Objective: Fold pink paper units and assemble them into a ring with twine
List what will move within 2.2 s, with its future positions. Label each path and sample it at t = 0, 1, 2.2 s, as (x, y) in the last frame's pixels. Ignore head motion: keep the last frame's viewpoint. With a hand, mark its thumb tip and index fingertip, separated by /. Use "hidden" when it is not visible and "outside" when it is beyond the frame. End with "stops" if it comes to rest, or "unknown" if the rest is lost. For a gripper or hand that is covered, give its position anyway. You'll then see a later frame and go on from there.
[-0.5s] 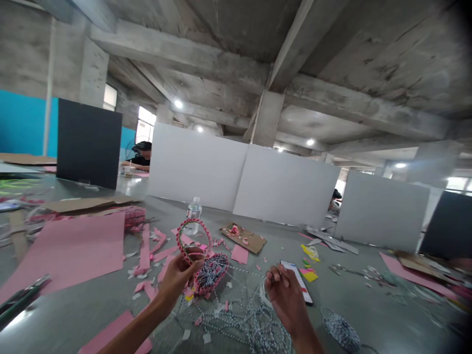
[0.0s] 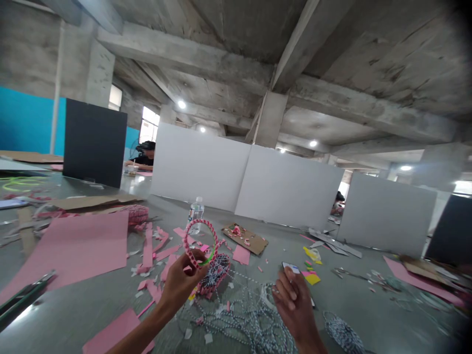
pink paper ring with green lining: (201, 242) (201, 249) (185, 237)
loose blue-white twine: (247, 323) (230, 323) (245, 323)
left hand: (210, 265)/(205, 259) (210, 270)/(210, 259) (198, 254)/(198, 251)
right hand: (287, 270)/(289, 290) (234, 289)/(232, 305) (344, 263)/(352, 279)

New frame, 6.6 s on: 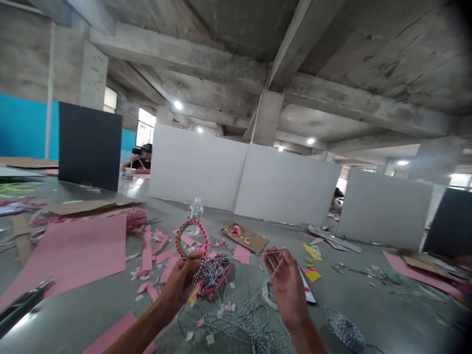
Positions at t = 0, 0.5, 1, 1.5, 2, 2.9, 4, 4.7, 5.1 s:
pink paper ring with green lining: (192, 241) (186, 239) (195, 240) (203, 246) (200, 244) (202, 246) (211, 253) (210, 250) (221, 262)
loose blue-white twine: (243, 323) (239, 325) (241, 325) (224, 324) (237, 322) (237, 324) (236, 323) (236, 324) (229, 324)
left hand: (204, 263)/(203, 257) (196, 257)/(195, 253) (208, 265)/(205, 259) (211, 270)/(215, 266) (210, 269)/(211, 261) (212, 269)/(213, 260) (220, 282)/(217, 268) (219, 279)/(213, 263) (226, 291)/(225, 281)
right hand: (285, 253)/(281, 257) (375, 265)/(387, 278) (268, 271)/(273, 286) (225, 275)/(220, 283) (274, 254)/(271, 257) (256, 265)/(261, 256) (244, 265)/(239, 270) (240, 274)/(236, 272) (228, 280)/(223, 274)

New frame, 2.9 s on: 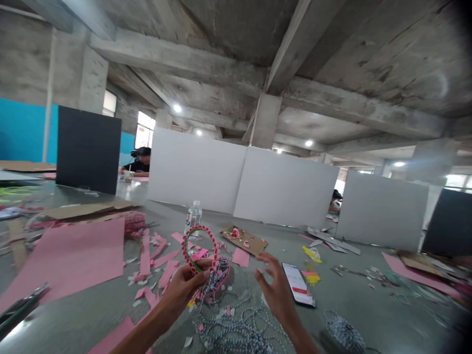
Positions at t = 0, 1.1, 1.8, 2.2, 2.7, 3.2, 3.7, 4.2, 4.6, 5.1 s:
pink paper ring with green lining: (201, 250) (210, 256) (209, 254) (220, 266) (228, 263) (230, 260) (229, 260) (218, 274) (230, 262) (223, 265)
left hand: (211, 273)/(212, 263) (219, 286)/(216, 272) (218, 282)/(212, 266) (225, 295)/(224, 285) (213, 287)/(220, 290) (214, 289)/(220, 282) (211, 277)/(214, 274) (213, 272)/(214, 275) (217, 303)/(221, 267) (221, 286)/(223, 285)
right hand: (255, 268)/(260, 259) (243, 268)/(238, 273) (239, 278)/(235, 276) (227, 284)/(222, 278) (237, 281)/(234, 274) (240, 275)/(235, 271) (239, 277)/(234, 272) (233, 287)/(227, 285) (237, 279)/(232, 276) (224, 297)/(226, 273)

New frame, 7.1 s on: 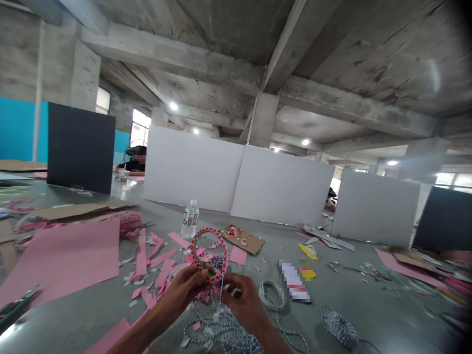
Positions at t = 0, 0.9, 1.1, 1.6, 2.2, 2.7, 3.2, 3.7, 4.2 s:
pink paper ring with green lining: (209, 255) (207, 262) (203, 270) (204, 275) (204, 275) (204, 274) (211, 276) (213, 272) (222, 271)
left hand: (209, 271)/(212, 269) (212, 276)/(206, 278) (213, 273)/(203, 275) (214, 272)/(209, 279) (216, 278)/(212, 281) (215, 286)/(206, 291) (215, 287)/(206, 290) (221, 296)/(221, 284) (219, 288)/(220, 290)
right hand: (216, 290)/(215, 286) (228, 281)/(225, 290) (226, 284)/(222, 293) (219, 305)/(215, 310) (222, 304)/(216, 307) (225, 295)/(224, 300) (222, 295)/(226, 277) (233, 289)/(226, 277) (243, 281)/(236, 271)

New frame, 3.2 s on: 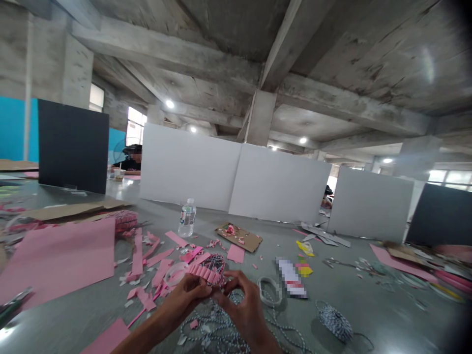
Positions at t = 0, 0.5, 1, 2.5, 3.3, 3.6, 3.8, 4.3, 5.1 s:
pink paper ring with green lining: (207, 275) (209, 271) (218, 270) (214, 274) (212, 273) (205, 268) (205, 267) (206, 270) (213, 285)
loose blue-white twine: (220, 327) (220, 328) (226, 326) (224, 331) (226, 332) (225, 331) (225, 331) (225, 330) (227, 335)
left hand: (212, 286)/(202, 290) (217, 295)/(217, 283) (216, 287)/(216, 289) (211, 275)/(210, 272) (210, 270)/(208, 268) (205, 265)/(200, 268) (204, 265)/(199, 268) (207, 265)/(201, 271) (214, 276)/(207, 280)
right hand: (218, 295)/(222, 276) (230, 288)/(223, 276) (239, 280)/(233, 270) (238, 285)/(228, 279) (236, 287)/(231, 271) (239, 281)/(232, 283) (238, 282)/(234, 283) (233, 284)/(231, 290) (229, 280)/(224, 298)

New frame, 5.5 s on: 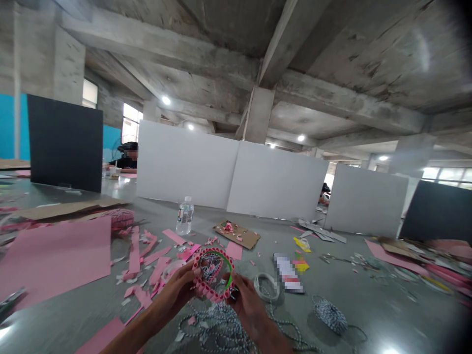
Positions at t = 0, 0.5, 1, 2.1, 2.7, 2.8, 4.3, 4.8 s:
pink paper ring with green lining: (213, 273) (215, 270) (220, 271) (220, 280) (223, 278) (224, 277) (220, 272) (224, 278)
left hand: (202, 270)/(206, 267) (209, 275)/(209, 266) (202, 264)/(201, 274) (203, 271)/(203, 276) (201, 274)/(197, 278) (204, 275)/(201, 282) (202, 265)/(205, 269) (213, 276)/(211, 277)
right hand: (231, 274)/(226, 279) (231, 275)/(226, 277) (230, 276)/(230, 272) (238, 276)/(236, 282) (241, 271)/(240, 279) (240, 270)/(239, 280) (235, 271)/(231, 272) (232, 276)/(231, 268)

